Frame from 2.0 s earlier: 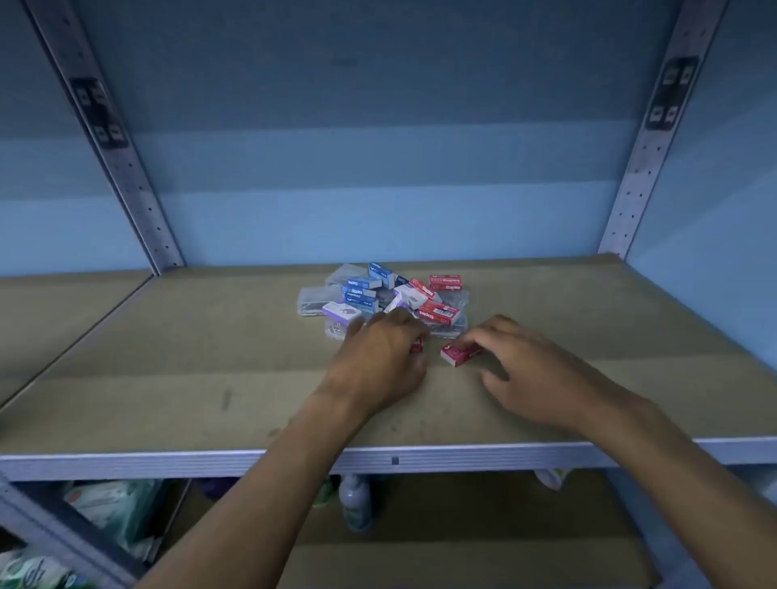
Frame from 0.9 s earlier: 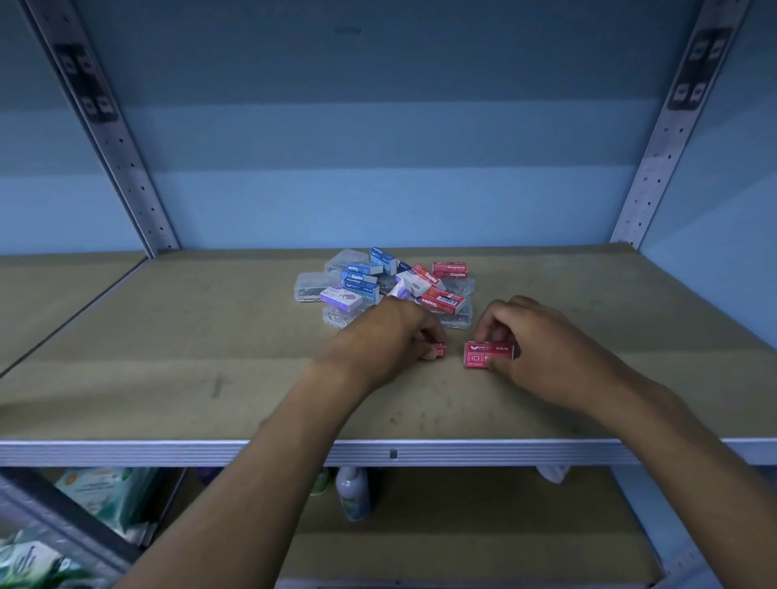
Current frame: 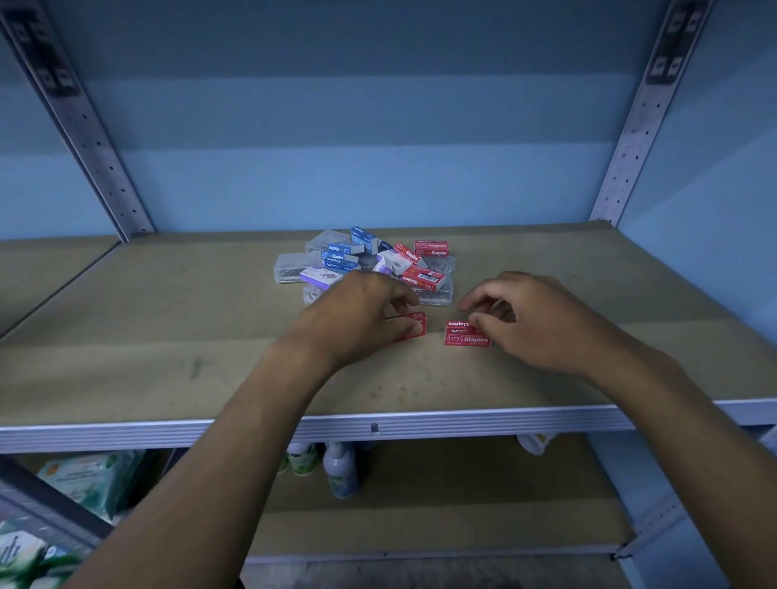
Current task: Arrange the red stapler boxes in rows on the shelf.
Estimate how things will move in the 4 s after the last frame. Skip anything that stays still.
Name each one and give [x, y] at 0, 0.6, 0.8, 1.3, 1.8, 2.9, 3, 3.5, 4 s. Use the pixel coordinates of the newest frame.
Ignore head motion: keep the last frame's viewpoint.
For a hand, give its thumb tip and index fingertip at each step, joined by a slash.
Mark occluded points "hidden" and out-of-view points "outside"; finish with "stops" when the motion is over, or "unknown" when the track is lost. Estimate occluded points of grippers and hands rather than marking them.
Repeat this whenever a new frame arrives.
red staples box: [410, 325] [444, 336] [474, 347] [515, 369] [518, 374] [493, 383] stops
red staples box: [467, 334] [495, 335] [523, 344] [578, 367] [579, 376] [572, 375] stops
left hand: [420, 320]/[417, 298] [446, 329]/[451, 320] [477, 338]/[481, 330] [517, 361]/[523, 347] [523, 367]/[524, 353] [366, 311]/[366, 304] [355, 304]/[352, 297] [334, 294]/[333, 269] [340, 285]/[337, 267]
right hand: [469, 316]/[457, 308] [501, 328]/[485, 321] [526, 338]/[511, 328] [581, 360]/[569, 356] [584, 367]/[566, 362] [424, 328]/[409, 330] [410, 323]/[393, 323] [377, 287]/[359, 268] [376, 278]/[366, 246]

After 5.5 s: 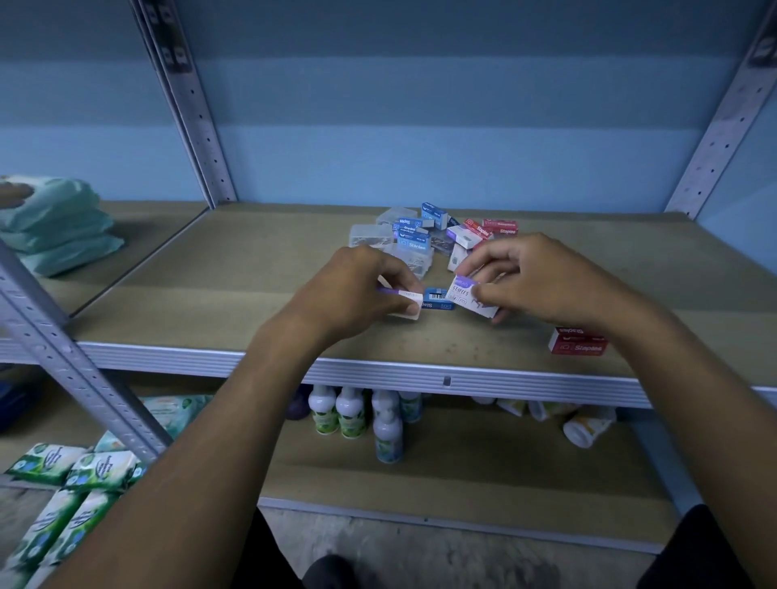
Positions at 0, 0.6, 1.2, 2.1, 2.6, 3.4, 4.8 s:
purple and white staples box: [403, 302] [401, 322] [404, 323] [432, 331] stops
purple and white staples box: [472, 296] [468, 320] [472, 325] [503, 336] stops
blue staples box: [438, 299] [438, 299] [438, 299] [438, 299] [438, 299] [438, 299] [462, 297]
left hand: [419, 310]/[418, 296] [414, 324]/[416, 306] [416, 325]/[425, 307] [445, 334]/[451, 315] [451, 295]/[449, 280] [427, 255]/[425, 223] [410, 242]/[422, 237]
right hand: [478, 292]/[460, 279] [471, 316]/[454, 306] [471, 326]/[446, 314] [503, 335]/[481, 320] [484, 310]/[474, 291] [437, 307]/[431, 281] [477, 288]/[468, 291]

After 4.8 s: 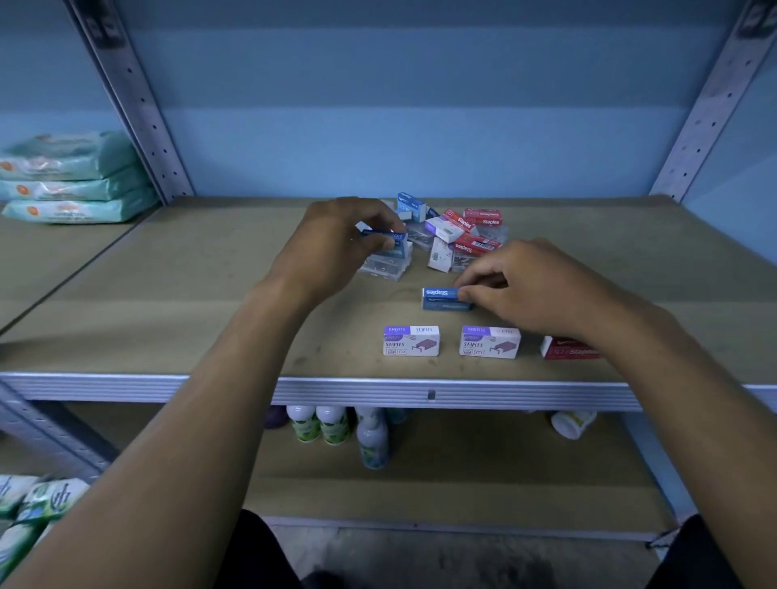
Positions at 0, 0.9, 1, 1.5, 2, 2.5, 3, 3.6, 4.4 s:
blue staples box: [446, 299] [459, 301] [458, 301] [451, 301] [460, 301] [580, 291] outside outside outside
blue staples box: [386, 240] [400, 301] [401, 301] [409, 301] [415, 300] [526, 291] [693, 307] [768, 344] [763, 356]
left hand: [385, 239]/[399, 232] [406, 298]/[414, 284] [406, 299]/[413, 285] [414, 297]/[419, 285] [421, 303]/[426, 289] [525, 294]/[528, 278] [695, 310]/[693, 289] [769, 348]/[774, 330] [771, 362]/[769, 340]
right hand: [461, 288]/[452, 291] [474, 285]/[461, 285] [472, 285]/[458, 284] [459, 294]/[447, 281] [465, 296]/[451, 290] [581, 289]/[568, 278] outside/[769, 311] outside outside

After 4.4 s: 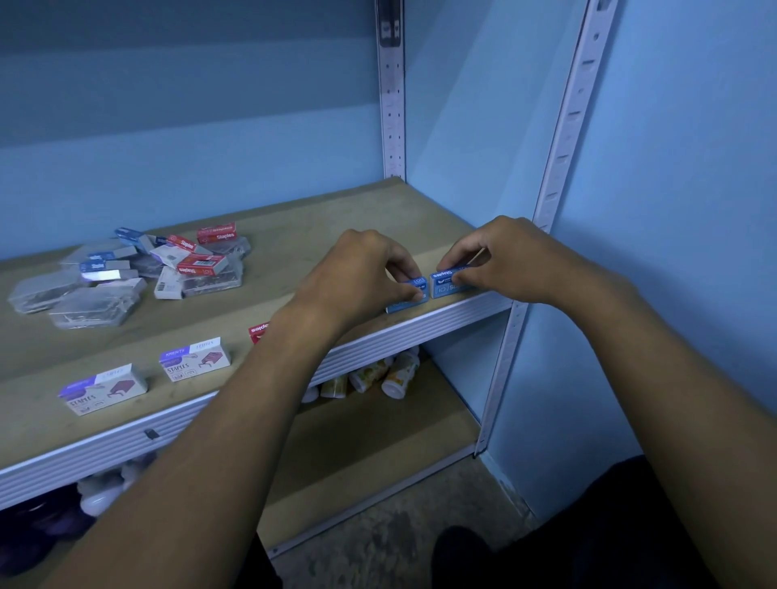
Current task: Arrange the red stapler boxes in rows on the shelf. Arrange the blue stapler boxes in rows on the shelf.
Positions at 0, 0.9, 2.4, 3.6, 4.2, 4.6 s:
blue staples box: [450, 282] hidden hidden [419, 287] stops
blue staples box: [409, 294] [393, 297] stops
clear plastic box with purple label: [95, 306] hidden [105, 298] [89, 336] [82, 333] [56, 332]
clear plastic box with purple label: [214, 278] hidden [217, 273] [218, 293] [222, 292] [225, 291]
left hand: [420, 296]/[418, 280] [285, 269]/[276, 269] [137, 299]/[135, 283] [131, 283]/[123, 316] [135, 268]/[115, 316] [120, 316]/[108, 300]
right hand: [454, 279]/[440, 271] [328, 276]/[314, 267] [208, 290]/[186, 264] [205, 273]/[185, 277] [193, 271]/[192, 267] [210, 287]/[194, 270]

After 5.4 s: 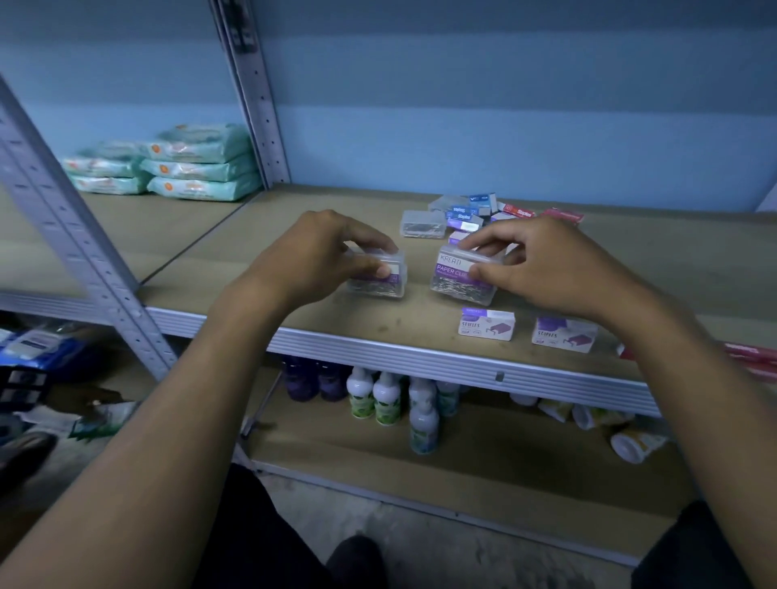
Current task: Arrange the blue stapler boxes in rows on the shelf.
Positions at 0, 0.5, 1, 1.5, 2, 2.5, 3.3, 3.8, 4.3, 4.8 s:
clear plastic box with purple label: [378, 273] [330, 289] [325, 295] [337, 289] stops
clear plastic box with purple label: [465, 274] [408, 293] [400, 301] [418, 306] stops
purple and white staples box: hidden hidden [454, 233] [454, 233] [454, 233] [477, 238] [488, 241] [489, 244] [481, 260] [478, 271]
purple and white staples box: [520, 250] [520, 250] [520, 250] [519, 251] [518, 251] [517, 252] [516, 250] [515, 260] [521, 267] [532, 270]
left hand: [385, 268]/[394, 248] [339, 285]/[352, 263] [335, 289]/[351, 269] [362, 270]/[359, 251] [440, 256]/[436, 237] [484, 251]/[474, 235] [505, 259]/[486, 235] [498, 259]/[484, 238] [491, 275]/[479, 252] [473, 266]/[468, 252]
right hand: [471, 271]/[462, 248] [414, 287]/[404, 265] [403, 296]/[394, 274] [432, 259]/[413, 256] [500, 264]/[484, 260] [527, 264]/[514, 246] [511, 253]/[505, 239] [511, 261]/[502, 246] [515, 273]/[504, 260] [545, 271]/[516, 258]

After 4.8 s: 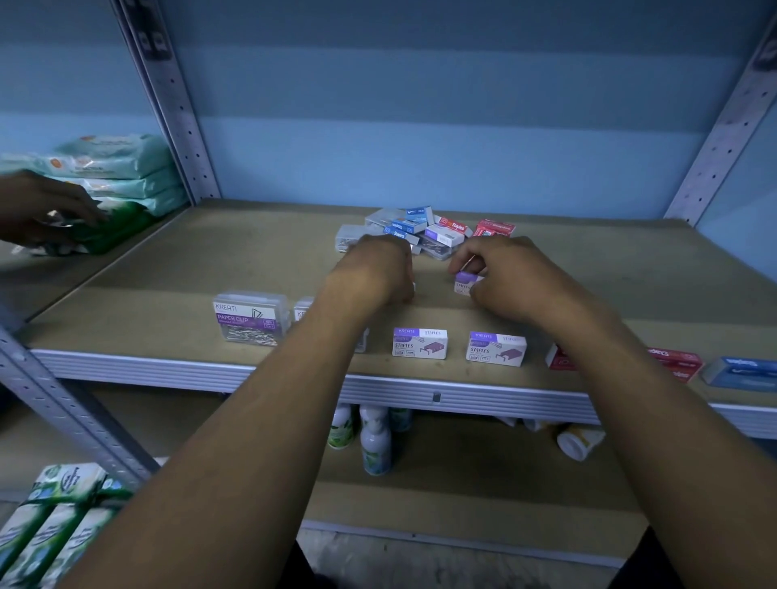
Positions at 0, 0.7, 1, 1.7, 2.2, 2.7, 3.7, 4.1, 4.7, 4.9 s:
purple and white staples box: [412, 288] [405, 297] [397, 290] [407, 296] [416, 310] stops
purple and white staples box: [467, 283] [469, 295] [472, 294] [474, 300] [489, 313] [490, 318] stops
left hand: [409, 281]/[404, 267] [423, 278]/[398, 272] [417, 267]/[398, 267] [410, 295]/[422, 284] [423, 310]/[434, 298] [428, 316]/[439, 302] [448, 272]/[446, 246] [459, 240]/[452, 213] [469, 230]/[449, 215] [469, 231]/[450, 218]
right hand: [479, 284]/[450, 272] [482, 293]/[452, 273] [477, 281]/[454, 266] [479, 296]/[455, 288] [490, 311]/[466, 298] [491, 318]/[469, 303] [491, 279]/[487, 230] [474, 273]/[488, 208] [465, 268]/[476, 222] [465, 265]/[476, 225]

